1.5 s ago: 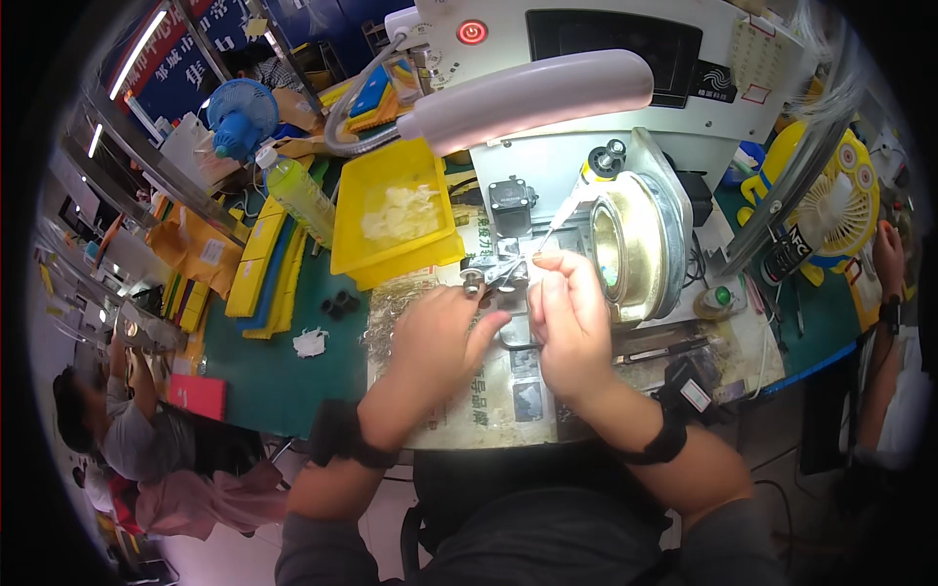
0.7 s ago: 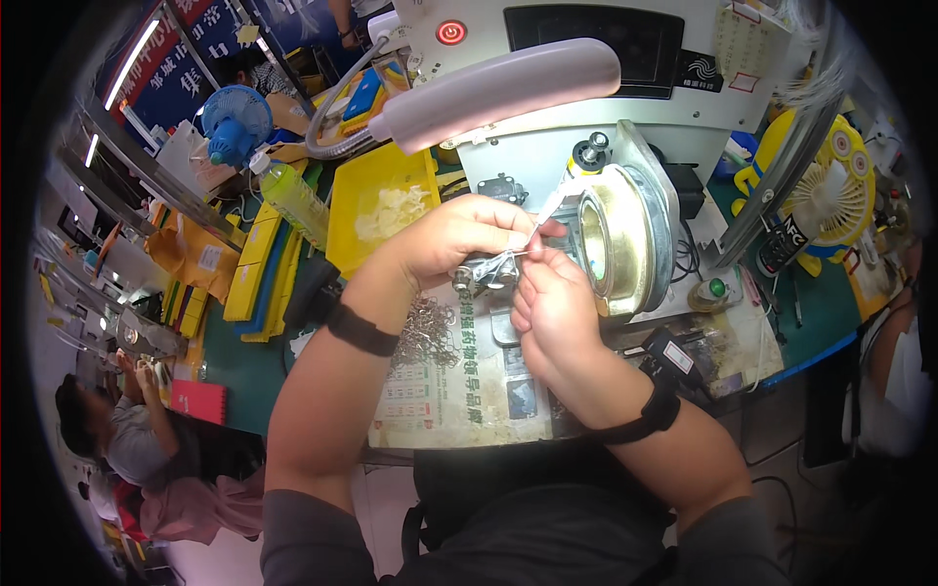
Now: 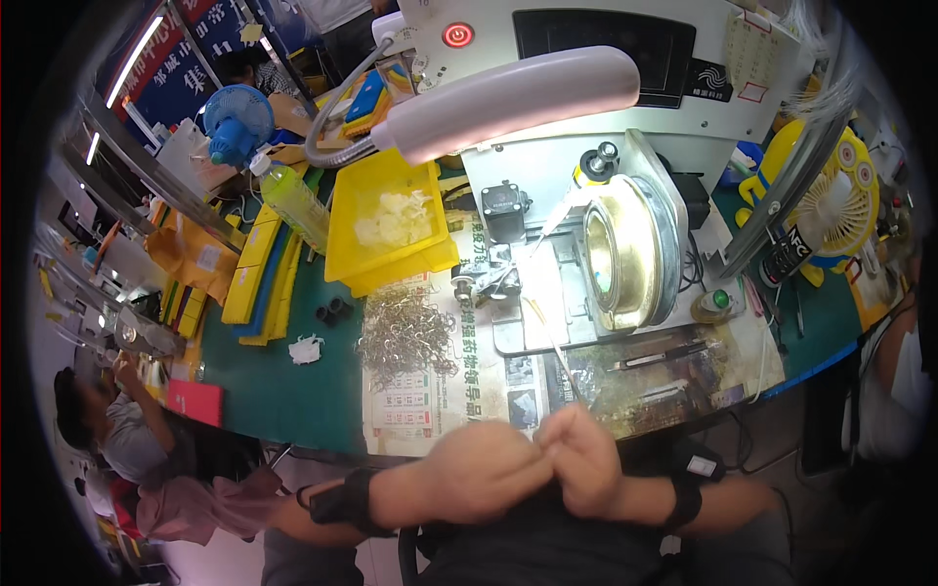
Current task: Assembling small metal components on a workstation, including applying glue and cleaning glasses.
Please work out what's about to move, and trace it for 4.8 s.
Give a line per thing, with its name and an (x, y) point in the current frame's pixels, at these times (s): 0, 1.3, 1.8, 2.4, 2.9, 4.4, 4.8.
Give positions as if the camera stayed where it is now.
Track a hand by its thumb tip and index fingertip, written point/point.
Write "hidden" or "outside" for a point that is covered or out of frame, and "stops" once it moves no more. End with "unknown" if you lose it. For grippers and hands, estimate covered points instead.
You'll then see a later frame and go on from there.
thin wooden stick tool: hidden hidden hidden (622, 373) (631, 361) (659, 389) (659, 389)
left hand: (523, 487)/(551, 464) (533, 357)/(533, 354) (539, 355)/(537, 347) (505, 365)/(515, 358) (507, 364)/(512, 360) (484, 367)/(483, 366) (414, 290)/(417, 286)
right hand: (551, 427)/(541, 419) (563, 378)/(568, 381) (591, 382)/(580, 367) (609, 383)/(605, 360) (617, 360)/(617, 337) (678, 338)/(714, 278) (681, 339)/(712, 283)

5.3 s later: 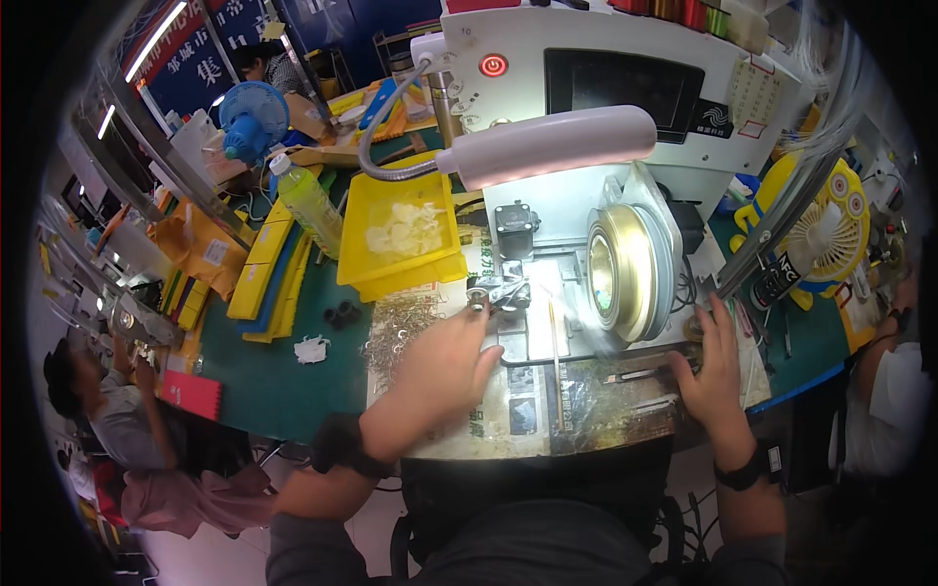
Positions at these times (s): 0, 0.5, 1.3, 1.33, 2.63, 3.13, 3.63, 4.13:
black metal snips: (636, 375) (636, 375) (636, 375) (636, 375) (636, 375) (636, 375) (630, 376) (569, 390)
left hand: (492, 351)/(481, 310) (498, 352)/(482, 309) (483, 344)/(481, 321) (484, 343)/(482, 321) (482, 335)/(480, 311) (486, 345)/(484, 320) (462, 293)/(474, 288) (462, 265)/(468, 267)

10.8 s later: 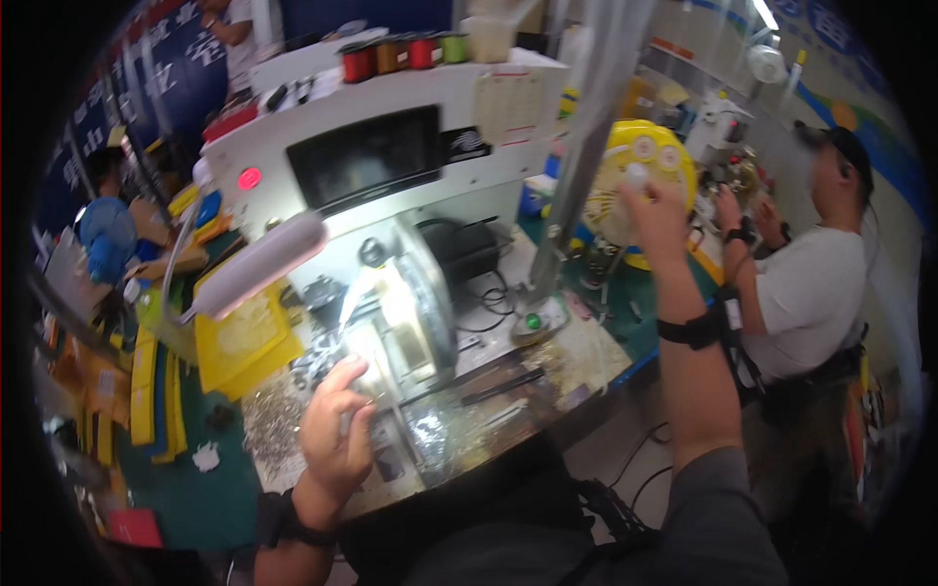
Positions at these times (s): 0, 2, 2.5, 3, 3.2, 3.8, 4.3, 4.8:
translucent glue bottle with green nozzle: (636, 179) (453, 356) (520, 386) (364, 427) (382, 431) (384, 424) (402, 416) (402, 415)
green lighter: hidden hidden hidden hidden hidden (568, 303) (592, 308) (473, 408)
left hand: (367, 404)/(364, 404) (388, 402)/(375, 398) (387, 408)/(380, 403) (358, 389)/(358, 393) (362, 393)/(362, 396) (359, 392)/(363, 394) (375, 387)/(374, 388) (371, 387)/(371, 389)
right hand: (632, 181)/(646, 182) (447, 379)/(459, 333) (527, 394)/(514, 372) (371, 443)/(365, 435) (477, 413)/(478, 409) (574, 334)/(562, 286) (595, 320)/(586, 301) (467, 377)/(451, 422)

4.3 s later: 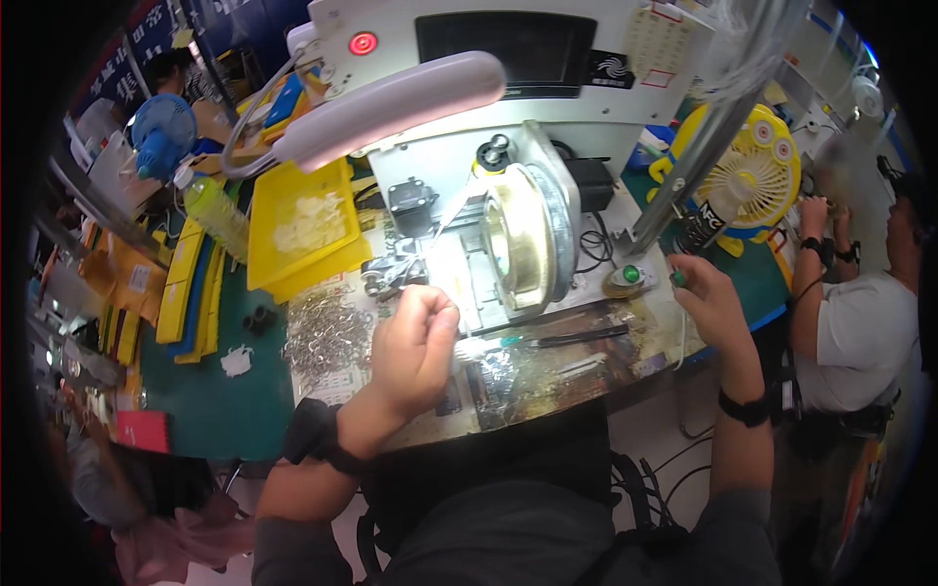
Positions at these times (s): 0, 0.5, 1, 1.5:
green lighter: (679, 277) (553, 354) stops
right hand: (680, 290)/(674, 268) (554, 318)/(525, 364) stops

